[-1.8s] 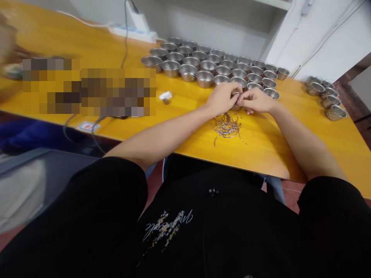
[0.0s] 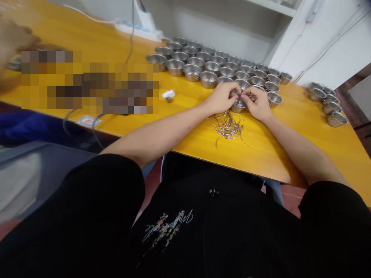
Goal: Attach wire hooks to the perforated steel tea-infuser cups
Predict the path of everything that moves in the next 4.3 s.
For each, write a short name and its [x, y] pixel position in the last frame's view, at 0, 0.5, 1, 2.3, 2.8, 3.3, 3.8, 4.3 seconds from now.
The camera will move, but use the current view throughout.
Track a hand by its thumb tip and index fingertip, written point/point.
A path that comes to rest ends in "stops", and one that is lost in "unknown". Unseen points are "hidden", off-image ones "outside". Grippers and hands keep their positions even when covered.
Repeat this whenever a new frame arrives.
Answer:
perforated steel tea-infuser cup: [239, 105] [239, 105] [239, 103] [238, 102] [248, 94] [249, 103] [246, 96] [247, 103]
left hand: [236, 98]/[240, 96] [235, 99]/[239, 96] [234, 99]/[240, 93] [240, 96]/[247, 82] [246, 106]/[257, 81] [245, 115]/[261, 92] [243, 106]/[253, 85] [243, 114]/[256, 95]

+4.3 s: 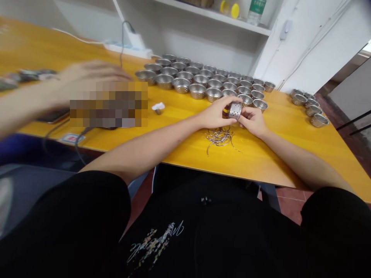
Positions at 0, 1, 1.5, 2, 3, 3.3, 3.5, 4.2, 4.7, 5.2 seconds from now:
right hand: [231, 116]/[239, 120] [238, 118]/[238, 120] [240, 117]/[242, 121] [242, 105]/[244, 111] [236, 110]/[244, 109] [236, 111]/[245, 110] stops

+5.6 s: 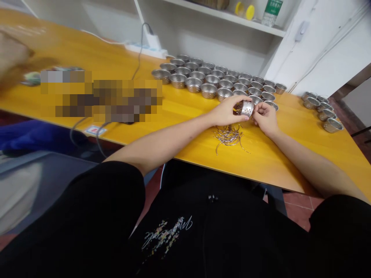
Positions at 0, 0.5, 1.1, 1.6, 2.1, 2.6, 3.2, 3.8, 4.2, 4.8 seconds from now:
perforated steel tea-infuser cup: [246, 109] [244, 110] [245, 110] [249, 116] [245, 111] [248, 115] [245, 110] stops
left hand: [245, 120]/[253, 102] [243, 121]/[251, 104] [243, 120]/[252, 103] [245, 128]/[258, 109] [241, 120]/[251, 102] [244, 126]/[256, 110] [242, 120]/[251, 102] stops

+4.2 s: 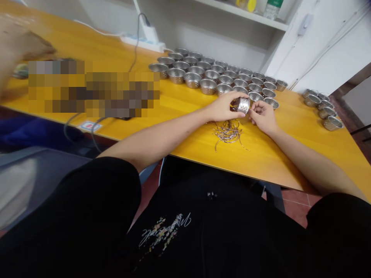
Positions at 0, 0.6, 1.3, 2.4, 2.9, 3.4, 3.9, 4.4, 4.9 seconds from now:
perforated steel tea-infuser cup: [243, 105] [244, 104] [247, 112] [248, 108] [248, 112] [246, 104] [247, 111] [244, 105] [247, 112]
left hand: [242, 118]/[251, 100] [243, 116]/[251, 97] [245, 123]/[256, 106] [246, 118]/[255, 100] [245, 121]/[256, 103] [244, 116]/[253, 97] [244, 121]/[256, 102] [243, 117]/[252, 98] [245, 124]/[258, 106]

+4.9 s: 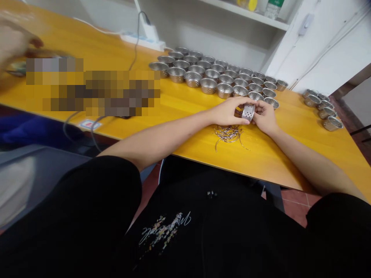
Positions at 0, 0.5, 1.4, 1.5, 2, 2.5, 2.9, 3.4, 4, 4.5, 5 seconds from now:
perforated steel tea-infuser cup: [248, 112] [244, 106] [245, 107] [243, 106] [247, 112] [244, 106] [247, 112] [244, 107] [247, 109] [247, 111] [244, 106]
left hand: [245, 123]/[258, 106] [243, 117]/[252, 99] [244, 118]/[254, 100] [243, 117]/[252, 98] [244, 124]/[257, 105] [242, 117]/[251, 100] [245, 122]/[257, 105] [242, 118]/[251, 100] [245, 121]/[256, 102] [245, 122]/[256, 104] [243, 117]/[251, 99]

